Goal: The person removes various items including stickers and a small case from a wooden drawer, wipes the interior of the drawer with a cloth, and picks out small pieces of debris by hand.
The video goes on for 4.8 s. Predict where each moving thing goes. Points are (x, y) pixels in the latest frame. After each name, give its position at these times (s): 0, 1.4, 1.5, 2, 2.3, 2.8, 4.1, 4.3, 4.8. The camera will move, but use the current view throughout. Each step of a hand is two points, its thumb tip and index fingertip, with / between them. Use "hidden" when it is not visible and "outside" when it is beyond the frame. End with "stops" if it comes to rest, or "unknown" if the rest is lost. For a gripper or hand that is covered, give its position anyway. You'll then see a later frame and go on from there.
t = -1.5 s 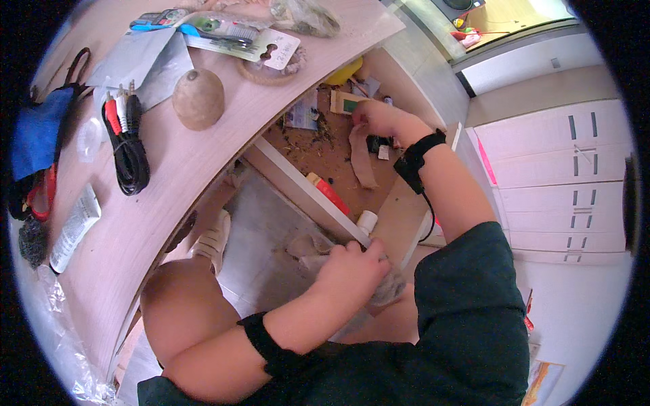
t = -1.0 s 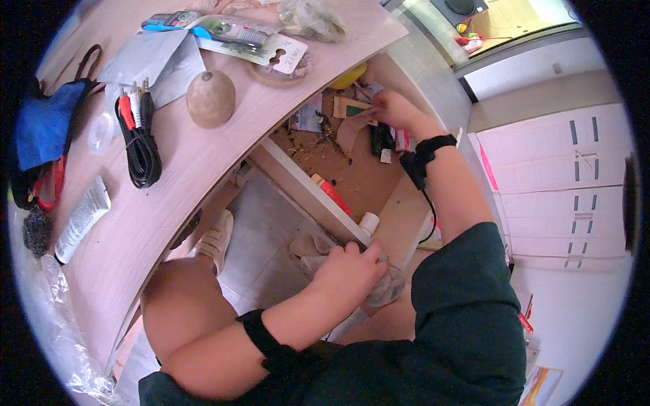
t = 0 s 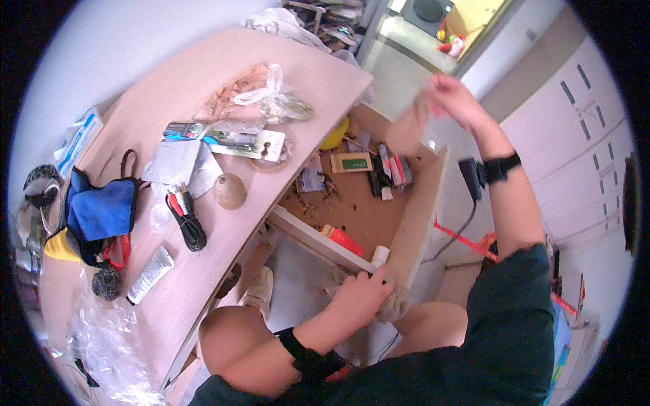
beige nylon sock: (408, 127) (310, 62) stops
tan paper packet with green label: (351, 162) (349, 148) (351, 144) (331, 120) (319, 98) (275, 40) (222, 76) (224, 106) (222, 117)
grey-beige cleaning cloth: (376, 296) (363, 288) (362, 289) (363, 288) (364, 289) (369, 290) (362, 284) (362, 284) (378, 286)
knotted clear plastic bag with greenish contents: (282, 104) (282, 104) (282, 104) (282, 104) (282, 104) (276, 80) (271, 84) stops
right hand: (417, 71)/(417, 71) (365, 159)/(361, 140) (365, 163)/(360, 142) (376, 110)/(322, 136) (343, 99)/(312, 107) (283, 56)/(288, 55) (254, 73)/(246, 57) (259, 95)/(236, 83) (330, 187)/(314, 155)

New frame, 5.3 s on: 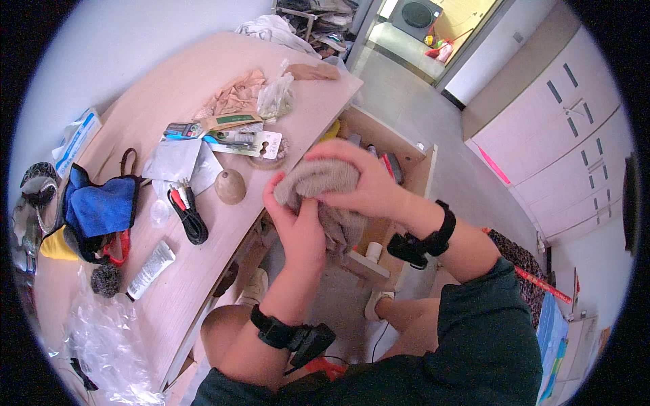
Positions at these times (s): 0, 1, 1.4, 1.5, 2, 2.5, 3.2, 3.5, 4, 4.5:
grey-beige cleaning cloth: (323, 193) (429, 107) (374, 254) (383, 273) (357, 292) (362, 289) (351, 303) (357, 307) (77, 308) (132, 329)
colourful printed flyer: (304, 177) (304, 177) (304, 177) (304, 177) (329, 177) (358, 177) (401, 208) (397, 194) (402, 203) (407, 212)
folded colourful printed flyers: hidden hidden hidden hidden hidden hidden hidden hidden (148, 375) (134, 334)
left hand: (313, 190)/(283, 173) (378, 232)/(358, 207) (375, 244)/(383, 238) (392, 278)/(392, 256) (364, 298)/(368, 287) (354, 314)/(364, 292) (335, 322)/(344, 297) (325, 325)/(327, 275) (69, 302)/(38, 258) (147, 348)/(141, 344)
right hand: (322, 200)/(311, 157) (428, 98)/(429, 85) (390, 291)/(367, 241) (400, 244)/(389, 228) (333, 205)/(316, 195) (368, 181)/(360, 172) (401, 222)/(400, 216) (403, 201)/(405, 195) (391, 204)/(393, 195) (446, 176)/(447, 161)

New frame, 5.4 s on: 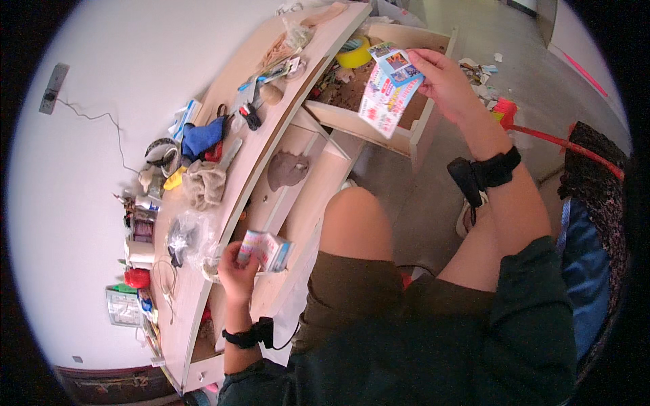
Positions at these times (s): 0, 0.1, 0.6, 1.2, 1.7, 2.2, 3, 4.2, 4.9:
colourful printed flyer: (390, 89) (388, 90) (454, 86) (428, 101) (429, 112) (412, 151) (389, 122) (337, 141) (308, 166)
folded colourful printed flyers: (264, 251) (271, 242) (349, 155) (417, 179) (419, 181) (398, 190) (361, 153) hidden hidden
left hand: (255, 256)/(245, 244) (256, 246)/(244, 226) (329, 145)/(320, 117) (397, 182)/(394, 158) (399, 177)/(392, 145) (380, 154)/(372, 127) (290, 150)/(340, 125) (343, 137)/(323, 127) (299, 166)/(295, 145)
right hand: (411, 55)/(401, 56) (406, 56)/(396, 56) (447, 72)/(443, 61) (424, 70)/(413, 75) (436, 66)/(412, 70) (404, 136)/(391, 135) (384, 105)/(383, 93) (360, 151)/(352, 122) (326, 190)/(322, 141)

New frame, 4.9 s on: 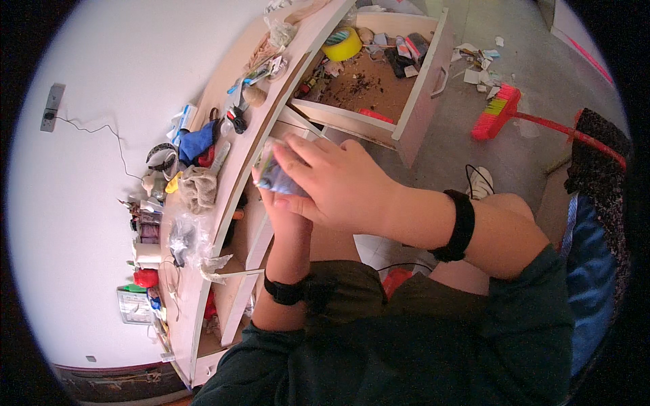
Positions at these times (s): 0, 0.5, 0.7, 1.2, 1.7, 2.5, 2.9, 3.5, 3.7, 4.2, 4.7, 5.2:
colourful printed flyer: (276, 171) (274, 150) (270, 145) (259, 152) (269, 147) (286, 170) (260, 205) (238, 237) stops
garbage bag roll with red label: (411, 47) (411, 47) (411, 47) (411, 47) (411, 47) (411, 47) (411, 47) (411, 47) (411, 47) (415, 50) (404, 55) (381, 85)
left hand: (273, 169)/(271, 148) (261, 154)/(255, 143) (257, 155)/(251, 142) (277, 147)/(263, 137) (264, 158)/(271, 139) (280, 176)/(286, 177) (241, 242)/(229, 234) (361, 120)/(368, 101) (391, 125)/(393, 123) (395, 116)/(387, 117) (370, 90)/(361, 85) (382, 89)/(374, 86)
right hand: (294, 194)/(288, 145) (283, 159)/(281, 122) (298, 125)/(299, 116) (303, 154)/(291, 136) (297, 177)/(297, 164) (324, 164)/(331, 149) (406, 122)/(404, 102) (424, 136)/(411, 119) (423, 123)/(412, 102) (419, 52)/(415, 40) (400, 46)/(402, 37) (388, 36)/(397, 33)

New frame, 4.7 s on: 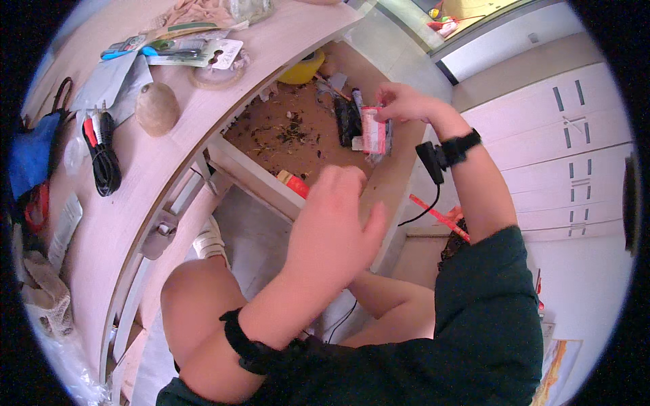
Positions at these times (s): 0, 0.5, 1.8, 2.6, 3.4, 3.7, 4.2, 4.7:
garbage bag roll with red label: (376, 132) (393, 209) (403, 212) (359, 336) (47, 256) (60, 233) (150, 405) outside
loose black garbage bag roll: (347, 121) (347, 121) (375, 101) (448, 298) (483, 199) (469, 199) (419, 289) (319, 397)
red and white tube: hidden hidden hidden (366, 296) (92, 213) (53, 202) (84, 215) (84, 215)
left hand: (379, 210)/(362, 189) (403, 225)/(355, 180) (404, 217)/(363, 166) (363, 306)/(350, 267) (94, 231)/(19, 232) (73, 233)/(48, 206) unknown
right hand: (378, 119)/(380, 106) (364, 92)/(368, 91) (371, 90)/(365, 88) (445, 283)/(441, 254) (457, 184)/(465, 183) (449, 186)/(443, 176) (385, 302)/(402, 251) outside/(298, 389)

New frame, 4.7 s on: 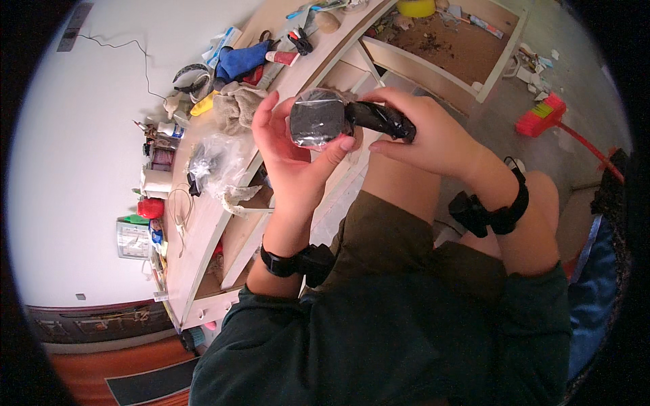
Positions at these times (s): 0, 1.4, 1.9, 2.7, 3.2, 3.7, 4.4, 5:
garbage bag roll with red label: (319, 119) (443, 87) (344, 131) (302, 146) (280, 140) (293, 135) (293, 135) hidden
loose black garbage bag roll: (382, 119) (462, 104) (358, 117) (295, 133) hidden hidden hidden hidden
left hand: (348, 140)/(278, 95) (294, 142)/(291, 142) (324, 120)/(349, 115) (316, 155)/(285, 138) (289, 133)/(273, 135) (368, 112)/(365, 100) (488, 125)/(488, 99) (520, 140)/(522, 109)
right hand: (372, 148)/(367, 103) (447, 71)/(437, 53) (343, 151)/(357, 116) (369, 157)/(371, 123) (383, 157)/(380, 133) (423, 114)/(417, 90) (526, 104)/(526, 82) (474, 19)/(475, 16)

